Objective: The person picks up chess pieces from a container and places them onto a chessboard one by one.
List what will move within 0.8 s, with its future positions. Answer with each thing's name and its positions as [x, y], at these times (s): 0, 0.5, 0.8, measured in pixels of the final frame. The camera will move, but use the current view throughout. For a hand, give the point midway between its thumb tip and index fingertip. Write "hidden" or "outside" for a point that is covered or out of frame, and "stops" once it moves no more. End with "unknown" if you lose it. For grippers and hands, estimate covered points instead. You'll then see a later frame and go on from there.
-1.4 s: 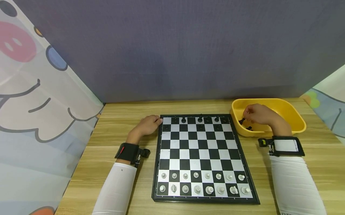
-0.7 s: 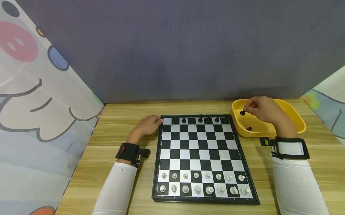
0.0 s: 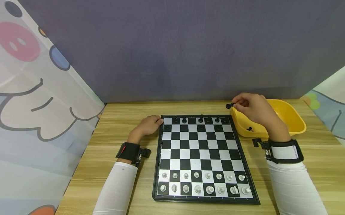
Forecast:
black chess queen: [230, 106] [218, 108] [212, 110]
right hand: [237, 105] [224, 107] [216, 109]

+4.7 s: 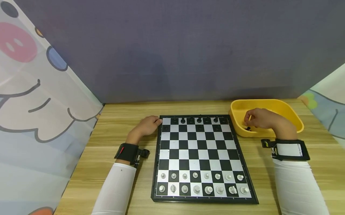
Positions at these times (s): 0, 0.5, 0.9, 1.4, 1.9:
black chess rook: [247, 128] [247, 128] [247, 128] [245, 127] [238, 117]
right hand: [248, 125] [250, 129] [250, 129] [250, 126] [243, 117]

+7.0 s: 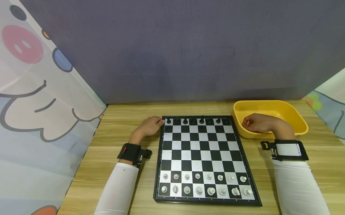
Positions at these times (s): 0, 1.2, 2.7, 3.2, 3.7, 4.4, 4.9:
black chess pawn: hidden [245, 126] [229, 124] [229, 128] stops
right hand: [248, 131] [251, 126] [234, 124] [231, 129] [231, 126] [242, 119] [243, 122]

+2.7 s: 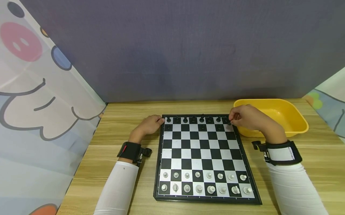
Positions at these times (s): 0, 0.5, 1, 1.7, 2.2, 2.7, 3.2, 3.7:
black chess pawn: hidden hidden hidden hidden [241, 118] [241, 118] [242, 117] [243, 110]
right hand: [234, 123] [231, 128] [231, 125] [243, 118] [243, 121] [243, 119] [244, 119] [246, 110]

